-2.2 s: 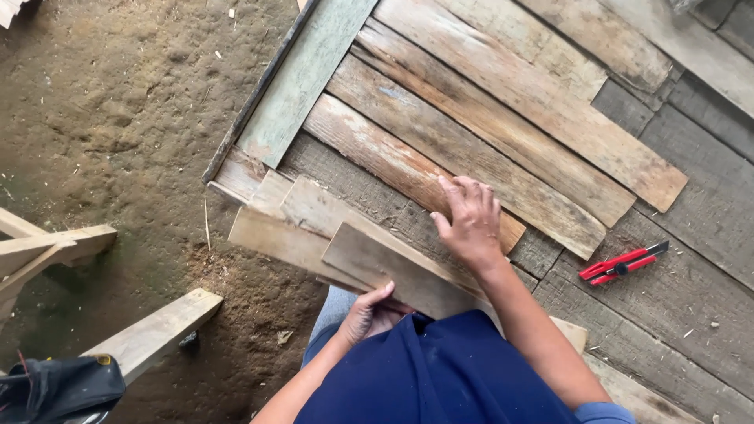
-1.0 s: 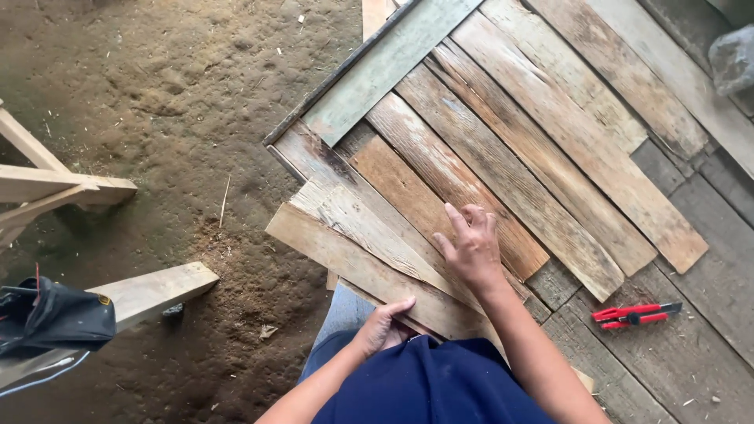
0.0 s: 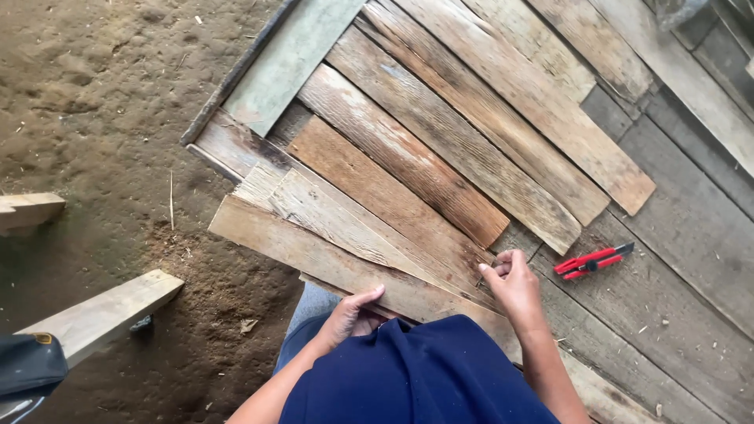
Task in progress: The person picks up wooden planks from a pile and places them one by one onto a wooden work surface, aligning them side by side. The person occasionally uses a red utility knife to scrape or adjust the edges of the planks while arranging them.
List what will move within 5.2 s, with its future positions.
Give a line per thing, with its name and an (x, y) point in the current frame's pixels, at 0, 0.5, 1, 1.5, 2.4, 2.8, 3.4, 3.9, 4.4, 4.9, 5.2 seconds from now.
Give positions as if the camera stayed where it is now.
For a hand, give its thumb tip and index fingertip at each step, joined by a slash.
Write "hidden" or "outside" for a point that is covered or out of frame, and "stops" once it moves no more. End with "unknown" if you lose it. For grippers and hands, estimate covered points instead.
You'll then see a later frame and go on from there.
red utility knife: (591, 261) (591, 261) (591, 261) (591, 261) (591, 261) (591, 261) (591, 261) (591, 261) (597, 264) (605, 293) (617, 300)
bundle of thin wooden planks: (359, 241) (359, 245) (362, 243) (359, 245) (372, 250) (372, 249) (372, 247) (376, 248) (384, 248) (393, 266) (392, 265)
short brown plank: (391, 200) (386, 196) (379, 190) stops
long tan plank: (377, 283) (389, 288) (390, 285) (385, 287) (388, 287) (389, 284) (388, 283) (389, 287) (397, 285) (417, 308) (414, 310)
left hand: (385, 293)/(381, 290) (384, 292)/(380, 289) (388, 291)/(384, 287) (388, 293)/(382, 290) (394, 287)/(380, 281) (387, 289)/(374, 281) (389, 288)/(377, 280) (395, 289)/(381, 282) (405, 292)/(391, 279) (409, 308)/(407, 294) (402, 305)/(404, 294)
right hand: (481, 269)/(499, 261) (469, 269)/(490, 260) (465, 265)/(487, 257) (469, 265)/(487, 256) (496, 252)/(504, 240) (489, 241)/(503, 243) (489, 239)/(499, 241) (492, 238)/(502, 240) (577, 262)/(617, 268) (592, 305)/(609, 307) (595, 314)/(621, 311)

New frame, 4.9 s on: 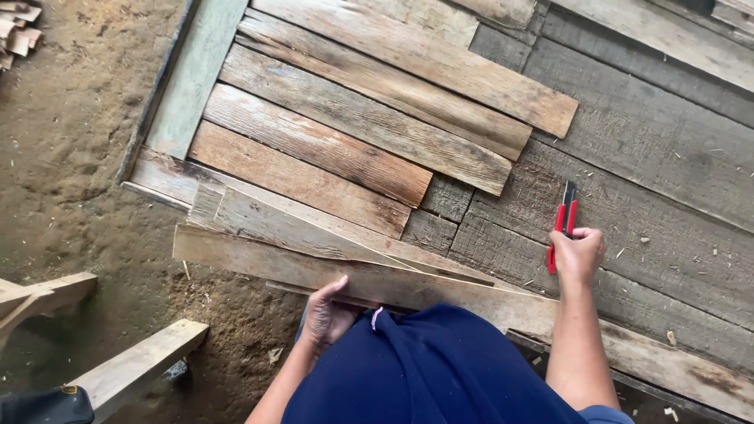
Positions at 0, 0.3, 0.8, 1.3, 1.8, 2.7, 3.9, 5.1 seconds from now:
red utility knife: (564, 224) (577, 227) (370, 212) (399, 151) (395, 157) stops
bundle of thin wooden planks: (330, 245) (329, 244) (315, 250) (312, 253) (319, 248) (321, 245) (333, 239) (336, 241)
short brown plank: (300, 180) (300, 180) (300, 180) (300, 180) (302, 177) (303, 178) (302, 179) (362, 203)
long tan plank: (363, 279) (361, 283) (347, 284) (343, 285) (346, 282) (349, 280) (358, 272) (359, 274)
left hand: (349, 279)/(355, 270) (344, 279)/(353, 270) (337, 280)/(347, 271) (330, 285)/(339, 278) (332, 283)/(340, 274) (334, 279)/(341, 272) (352, 266)/(355, 264) (348, 274)/(350, 274)
right hand: (554, 239)/(574, 237) (560, 247)/(586, 238) (384, 228)/(376, 206) (413, 194)/(418, 192) (404, 221)/(413, 223) (406, 224)/(416, 227) (408, 223)/(413, 226) (449, 240)/(451, 226)

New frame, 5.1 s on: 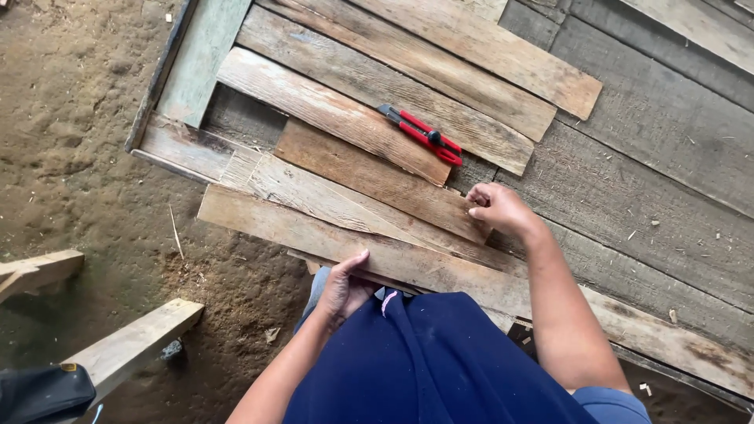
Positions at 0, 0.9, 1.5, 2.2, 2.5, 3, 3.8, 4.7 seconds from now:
bundle of thin wooden planks: (353, 220) (342, 203) (350, 241) (362, 244) (357, 241) stops
short brown plank: (383, 181) (435, 223) hidden hidden hidden hidden hidden hidden
long tan plank: (377, 253) (382, 232) (401, 176) (381, 181) (376, 177) (368, 177) stops
pale plank with jagged edge: hidden hidden (386, 238) (378, 244) (373, 244) (367, 238) stops
left hand: (368, 253)/(365, 254) (356, 220)/(364, 217) (357, 243)/(352, 235) (366, 261)/(355, 257) (365, 262)/(356, 257) (363, 253)/(354, 251) stops
right hand: (470, 220)/(472, 207) (471, 289)/(468, 242) (471, 244)/(480, 197) (449, 234)/(452, 192) (448, 231)/(450, 189) (448, 233)/(449, 191) (443, 180)/(456, 176) (436, 180)/(453, 177)

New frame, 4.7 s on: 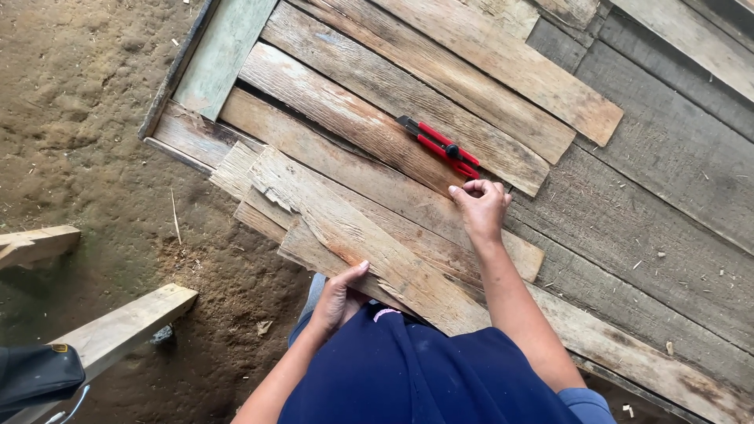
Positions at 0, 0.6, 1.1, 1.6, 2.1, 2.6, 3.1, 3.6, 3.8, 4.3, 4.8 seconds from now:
red utility knife: (442, 146) (442, 146) (442, 146) (442, 146) (442, 146) (439, 143) (438, 141) (407, 183) (397, 197) (409, 205) (409, 205)
bundle of thin wooden planks: (362, 243) (361, 242) (364, 242) (365, 240) (352, 226) (356, 220) (353, 224) (360, 237) (361, 238) (366, 217) (367, 215)
pale plank with jagged edge: (372, 243) (372, 242) (375, 242) (376, 241) (370, 227) (371, 221) (371, 224) (369, 232) (369, 234) (378, 215) (378, 213)
left hand: (370, 264)/(357, 260) (371, 265)/(357, 259) (374, 265)/(365, 260) (372, 265)/(368, 258) (369, 244)/(365, 240) (371, 239)/(367, 235) (366, 248)/(360, 241) (370, 265)/(365, 254) (372, 266)/(374, 265) (378, 240)/(382, 231) (377, 236)/(382, 229)
right hand: (449, 194)/(465, 192) (447, 193)/(464, 192) (434, 205)/(468, 191) (463, 242)/(481, 219) (471, 218)/(477, 206) (452, 167)/(462, 144) (448, 168)/(458, 148) (417, 208)/(421, 190) (407, 211)/(414, 195) (465, 194)/(469, 185) (459, 186)/(471, 179)

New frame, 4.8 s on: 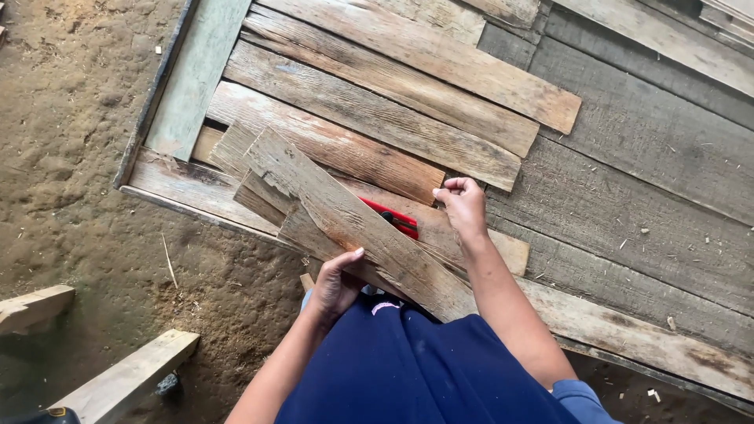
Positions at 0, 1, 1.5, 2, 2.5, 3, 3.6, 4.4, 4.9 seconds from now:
left hand: (363, 253)/(368, 245) (371, 247)/(371, 242) (372, 247)/(370, 243) (368, 249)/(367, 243) (360, 262)/(364, 258) (359, 265)/(364, 261) (347, 263)/(351, 257) stops

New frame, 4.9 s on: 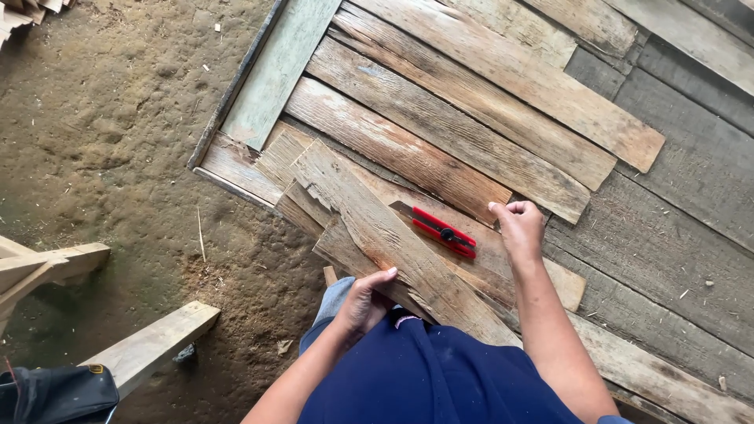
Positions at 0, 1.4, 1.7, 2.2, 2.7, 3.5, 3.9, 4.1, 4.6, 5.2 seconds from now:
bundle of thin wooden planks: (391, 250) (367, 269) (365, 270) (368, 261) (419, 242) (560, 282) (600, 254) (620, 224) (647, 183) (637, 192)
long tan plank: (422, 206) (421, 215) (420, 216) (422, 212) (487, 228) stops
pale plank with jagged edge: (404, 250) (378, 275) (377, 275) (380, 262) (445, 239) (635, 257) (692, 208) (726, 163) (722, 129) (724, 123)
left hand: (397, 274)/(395, 264) (372, 298)/(384, 265) (370, 297)/(383, 265) (378, 292)/(392, 266) (436, 264)/(439, 249) (561, 285)/(548, 269) (597, 252)/(596, 248) (616, 226)/(617, 223) (659, 190)/(648, 193) (641, 196)/(630, 199)
right hand: (486, 208)/(500, 212) (483, 268)/(490, 243) (482, 267)/(490, 243) (483, 264)/(489, 241) (518, 285)/(524, 261) (673, 303)/(711, 251) (709, 255)/(747, 205) (728, 203)/outside (718, 167)/outside (717, 159)/outside

